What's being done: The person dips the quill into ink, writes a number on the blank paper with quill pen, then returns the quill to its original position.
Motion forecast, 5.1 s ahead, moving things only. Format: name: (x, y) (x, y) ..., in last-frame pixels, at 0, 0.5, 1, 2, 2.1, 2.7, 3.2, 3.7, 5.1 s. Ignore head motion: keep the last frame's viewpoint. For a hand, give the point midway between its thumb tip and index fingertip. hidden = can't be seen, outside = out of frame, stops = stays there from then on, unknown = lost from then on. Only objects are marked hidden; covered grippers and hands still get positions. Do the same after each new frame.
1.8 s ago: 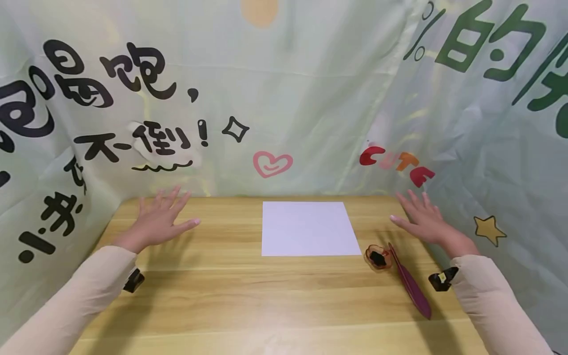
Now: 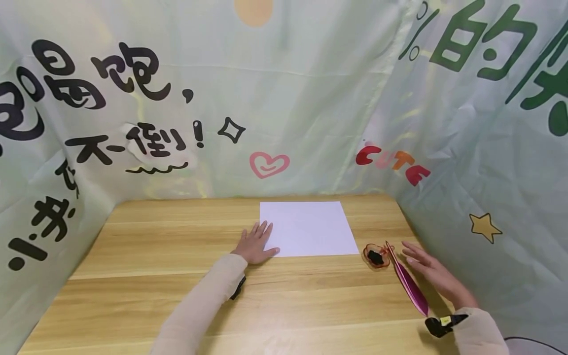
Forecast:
magenta feather quill pen: (407, 280) (407, 280) (407, 280) (402, 281) (402, 281) (398, 282) (394, 278) (405, 256) (434, 247)
right hand: (412, 251) (405, 256) (402, 257) (400, 262) (400, 262) (400, 263) (400, 261) (408, 251) (406, 245)

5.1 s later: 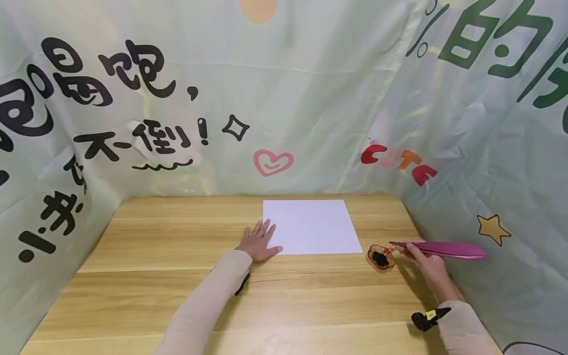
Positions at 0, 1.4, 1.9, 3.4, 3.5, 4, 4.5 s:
magenta feather quill pen: (439, 248) (425, 247) (414, 245) stops
right hand: (411, 246) (401, 253) (396, 255) stops

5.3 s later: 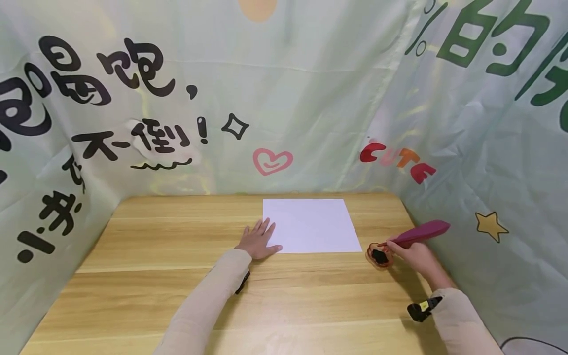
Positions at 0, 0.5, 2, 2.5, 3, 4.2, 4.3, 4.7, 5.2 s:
magenta feather quill pen: (414, 235) (395, 217) (340, 201) (338, 202) (341, 202) (338, 205) (336, 205) (329, 206) (322, 211)
right hand: (394, 244) (373, 223) (329, 205) (328, 207) (331, 206) (329, 211) (328, 211) (320, 212) (312, 216)

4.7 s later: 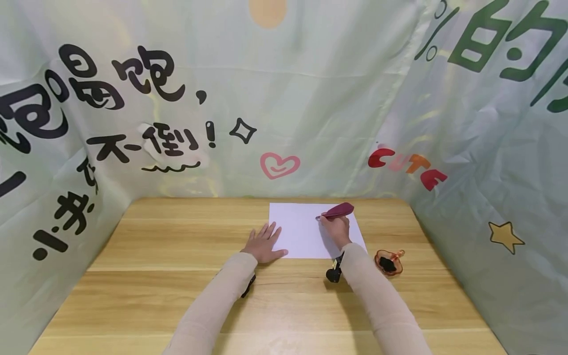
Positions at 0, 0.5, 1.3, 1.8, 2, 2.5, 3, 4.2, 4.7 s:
magenta feather quill pen: (335, 211) (328, 216) (320, 229) (322, 236) (325, 238) (337, 245) (350, 246) (356, 232) (349, 229)
right hand: (327, 217) (319, 221) (308, 234) (309, 243) (311, 246) (323, 253) (335, 252) (345, 238) (338, 234)

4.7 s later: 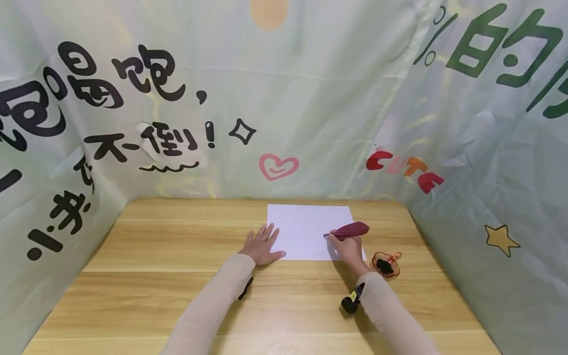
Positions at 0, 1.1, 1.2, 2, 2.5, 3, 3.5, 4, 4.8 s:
magenta feather quill pen: (347, 231) (320, 234) (319, 235) (319, 236) (324, 233) (345, 233) (373, 240) (368, 238) (379, 246)
right hand: (336, 235) (308, 240) (307, 241) (306, 241) (310, 234) (334, 227) (364, 227) (384, 228) (391, 226)

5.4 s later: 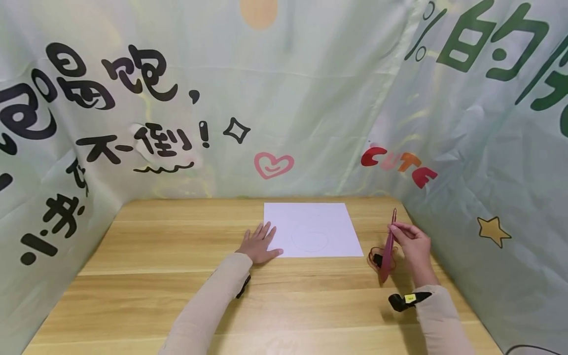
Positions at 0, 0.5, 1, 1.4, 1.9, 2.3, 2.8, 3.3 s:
magenta feather quill pen: (389, 248) (410, 260) (413, 267) (410, 271) stops
right hand: (398, 226) (413, 237) (412, 248) (407, 257) stops

